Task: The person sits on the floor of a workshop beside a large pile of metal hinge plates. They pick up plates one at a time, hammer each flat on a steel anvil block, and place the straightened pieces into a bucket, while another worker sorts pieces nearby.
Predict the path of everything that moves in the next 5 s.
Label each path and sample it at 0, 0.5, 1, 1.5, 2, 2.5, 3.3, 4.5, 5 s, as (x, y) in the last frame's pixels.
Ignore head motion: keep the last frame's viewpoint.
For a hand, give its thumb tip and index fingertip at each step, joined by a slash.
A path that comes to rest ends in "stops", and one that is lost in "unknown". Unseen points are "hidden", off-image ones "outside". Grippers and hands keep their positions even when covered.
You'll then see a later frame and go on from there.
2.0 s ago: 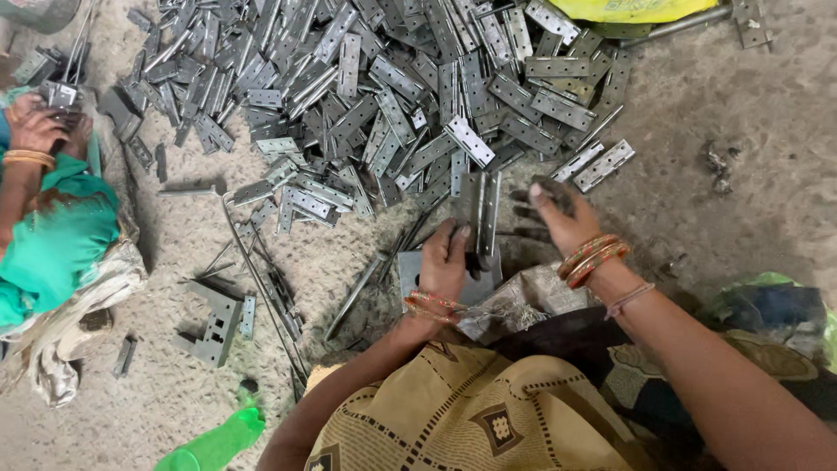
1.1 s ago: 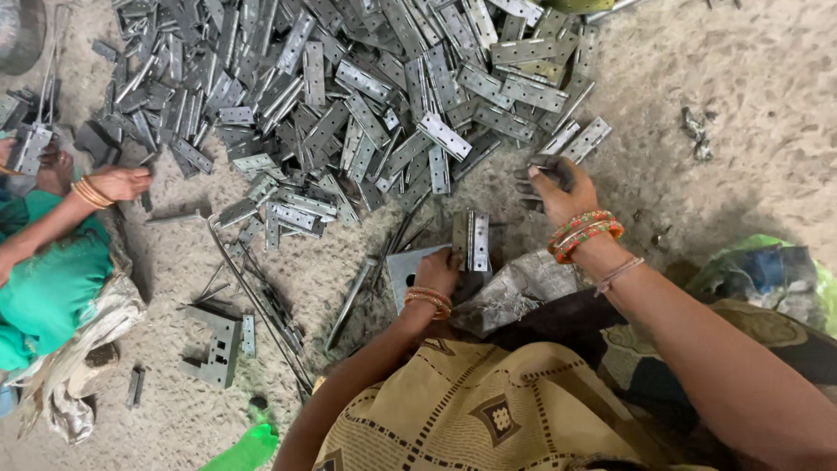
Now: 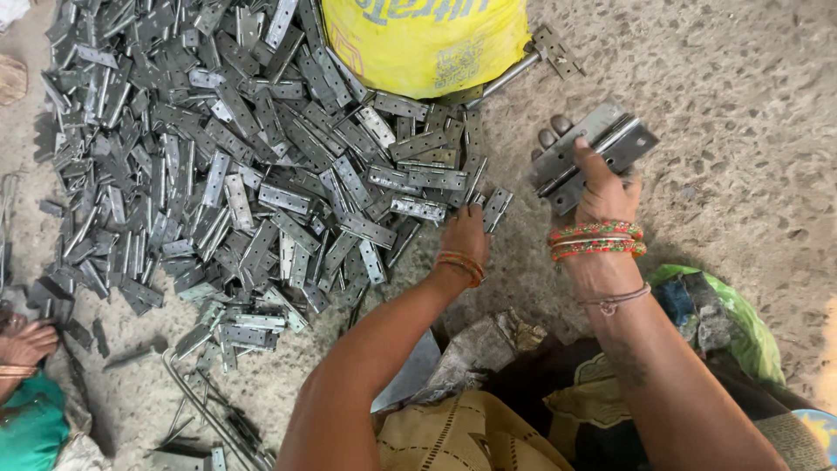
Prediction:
steel anvil block with hole: (412, 366) (412, 366) (412, 366) (412, 366) (412, 366) (412, 366) (412, 366) (412, 366) (375, 378)
steel hinge: (591, 157) (578, 161) (489, 206) (402, 296) (410, 336) (411, 367) (437, 352) (454, 296) (449, 297)
steel hinge: (476, 203) (474, 207) (420, 256) (374, 302) (376, 366) (391, 375) (407, 365) (364, 390) (412, 343)
left hand: (491, 237)/(477, 213) (470, 223)/(471, 218) (410, 280)/(406, 265) (373, 325)/(360, 299) (347, 423)/(327, 400) (366, 442)/(358, 422) (387, 456)/(374, 428) (324, 438)/(332, 434) (337, 449)/(333, 439)
right hand: (578, 146)/(587, 132) (556, 157)/(571, 138) (478, 208)/(487, 203) (376, 337)/(391, 314) (381, 364)/(392, 345) (378, 395)/(388, 382) (384, 365)/(411, 342) (413, 300)/(424, 281) (369, 395)/(395, 360)

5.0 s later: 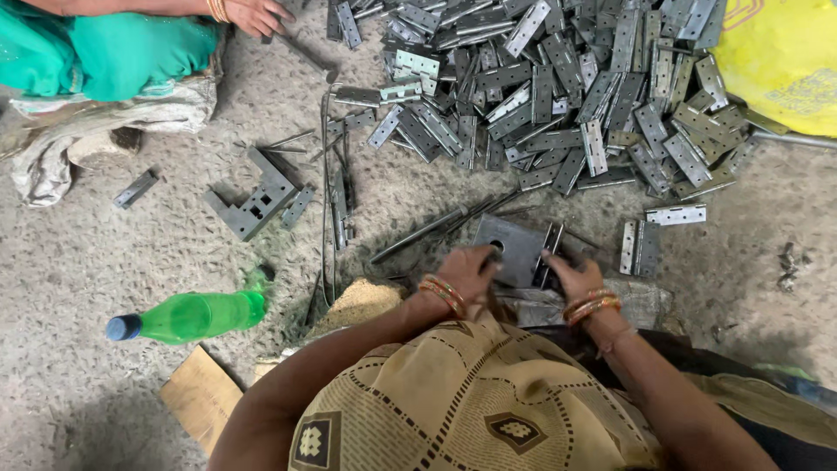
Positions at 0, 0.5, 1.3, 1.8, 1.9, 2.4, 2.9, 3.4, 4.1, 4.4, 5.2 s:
steel rod hammer: (418, 234) (428, 227) (501, 152) (506, 219) (505, 205) (507, 232) (500, 198) (517, 226) (449, 234) (454, 236) (443, 230)
steel hinge: (549, 255) (540, 207) (529, 225) (534, 227) (534, 225) (538, 230) (531, 228) (538, 241) (558, 221) (633, 245) (633, 245)
left hand: (498, 265)/(492, 256) (383, 240)/(387, 228) (473, 188)/(465, 191) (487, 245)/(474, 244) (490, 223)/(476, 224) (489, 254)/(477, 251) (480, 247)/(469, 240) (480, 264)/(475, 252) (445, 255)/(430, 260) (452, 262)/(438, 265) (425, 254)/(409, 248)
right hand: (546, 252)/(564, 250) (534, 225)/(546, 190) (543, 229)/(545, 216) (542, 230)/(545, 217) (542, 232)/(545, 220) (548, 240)/(545, 232) (535, 248)/(553, 211) (530, 247)/(548, 228) (552, 238)/(587, 232) (635, 257)/(668, 260) (683, 230)/(707, 199)

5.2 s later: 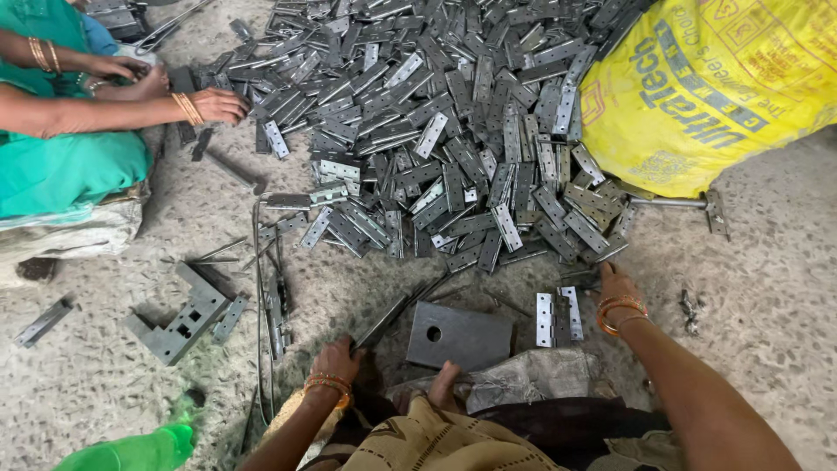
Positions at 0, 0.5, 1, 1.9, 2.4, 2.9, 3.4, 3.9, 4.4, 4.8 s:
steel rod hammer: (382, 322) (384, 313) (365, 329) stops
steel hinge: (579, 276) (590, 293) (512, 305) (473, 317) (462, 321) (491, 334) stops
left hand: (364, 351)/(348, 347) (364, 336)/(364, 324) (487, 346)/(483, 305) (455, 330)/(444, 311) (453, 330)/(439, 323) (494, 354)/(489, 349) (489, 346)/(484, 357) (486, 344)/(482, 356) (485, 339)/(473, 329) (466, 331)/(467, 333)
right hand: (591, 295)/(603, 265) (588, 302)/(608, 292) (521, 298)/(522, 290) (492, 303)/(495, 298) (485, 308)/(485, 298) (492, 308)/(506, 286) (496, 317)/(521, 272) (490, 312)/(502, 288) (504, 300)/(512, 283) (511, 306)/(521, 292)

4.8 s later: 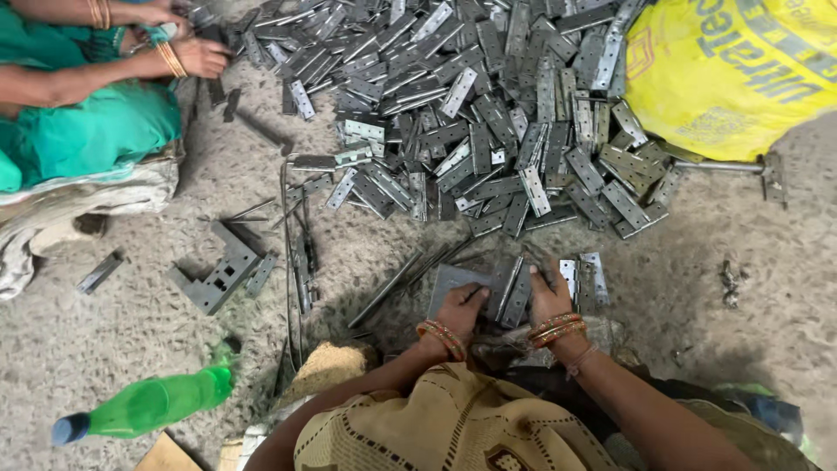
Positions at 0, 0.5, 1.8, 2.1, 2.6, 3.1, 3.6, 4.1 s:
steel hinge: (513, 290) (514, 282) (576, 273) stops
steel hinge: (625, 205) (625, 205) (619, 194) (597, 207) (520, 279) (544, 273) stops
left hand: (485, 292)/(487, 294) (495, 292)/(488, 283) (425, 300)/(417, 292) (445, 290)/(440, 280) (499, 292)/(500, 271) (496, 240)/(479, 217) (486, 262)/(470, 244) (480, 281)/(468, 267)
right hand: (533, 268)/(545, 255) (537, 264)/(549, 257) (587, 216)/(609, 193) (592, 218)/(606, 217) (536, 264)/(536, 274) (558, 275)/(558, 270) (539, 269)/(543, 271) (526, 283)/(530, 279)

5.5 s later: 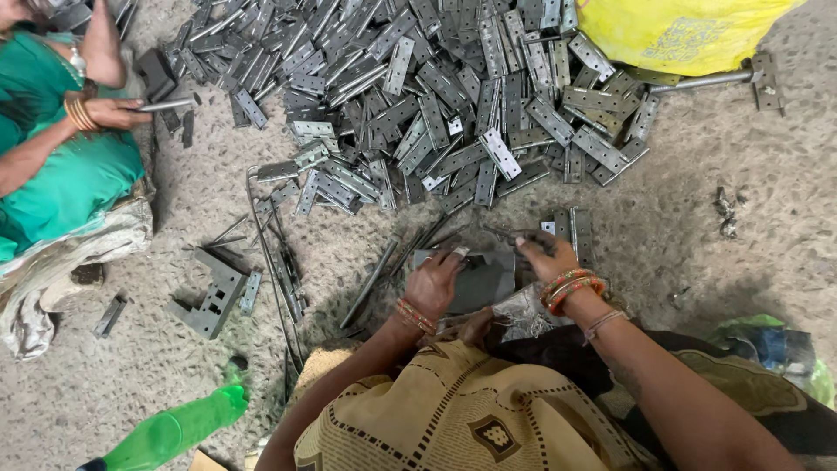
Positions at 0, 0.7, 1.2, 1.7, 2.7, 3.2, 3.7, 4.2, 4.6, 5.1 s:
steel hinge: (523, 242) (560, 230) (567, 236) stops
shiny steel hinge: (500, 153) (500, 153) (506, 164) (506, 191) (507, 253) (505, 260) (499, 252) (496, 259) (498, 257) (497, 251)
left hand: (457, 264)/(459, 253) (492, 209)/(490, 198) (494, 147)/(504, 133) (480, 209)/(473, 203) (500, 275)/(486, 268) (485, 258)/(478, 261) (475, 257)/(484, 263) (448, 243)/(444, 238) (434, 228)/(427, 223) (442, 216)/(438, 202)
right hand: (523, 238)/(521, 236) (554, 230)/(562, 223) (589, 232)/(600, 214) (576, 218)/(585, 207) (511, 244)/(518, 246) (518, 249)/(517, 245) (511, 255)/(514, 237) (507, 267)/(500, 251) (503, 264)/(495, 250) (504, 258)/(509, 254)

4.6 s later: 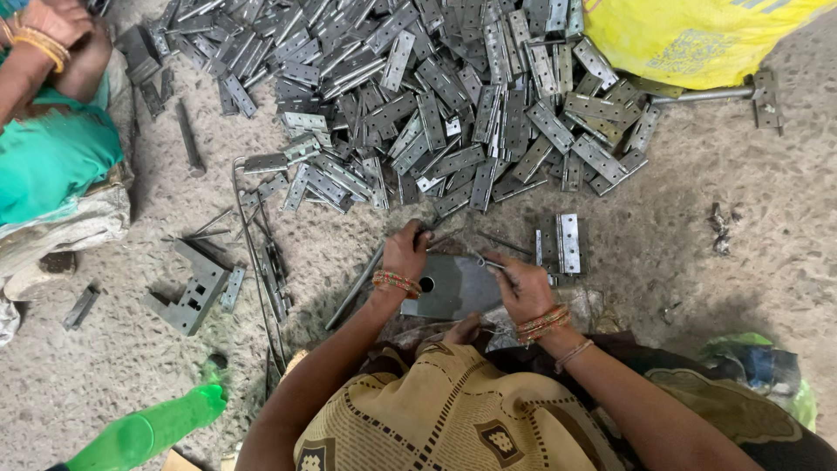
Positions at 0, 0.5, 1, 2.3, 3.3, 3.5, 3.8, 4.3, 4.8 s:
shiny steel hinge: (492, 266) (491, 258) (609, 242) (612, 253) (612, 253) (612, 253) (612, 253) (611, 249) (610, 245)
steel hinge: hidden (452, 199) (457, 196) (502, 259) (491, 257) (486, 261) (483, 272) (574, 245) (565, 248)
left hand: (427, 233)/(421, 228) (436, 221)/(432, 206) (452, 216)/(445, 194) (491, 273)/(479, 273) (465, 268)/(461, 259) (460, 269)/(464, 251) (434, 241)/(429, 226) (493, 204)/(474, 172) (459, 216)/(451, 207)
right hand: (498, 274)/(490, 259) (498, 267)/(504, 263) (610, 236)/(624, 225) (510, 249)/(511, 249) (511, 252)/(519, 245) (496, 262)/(510, 248) (495, 280)/(490, 258) (569, 234)/(583, 222) (618, 222)/(628, 209)

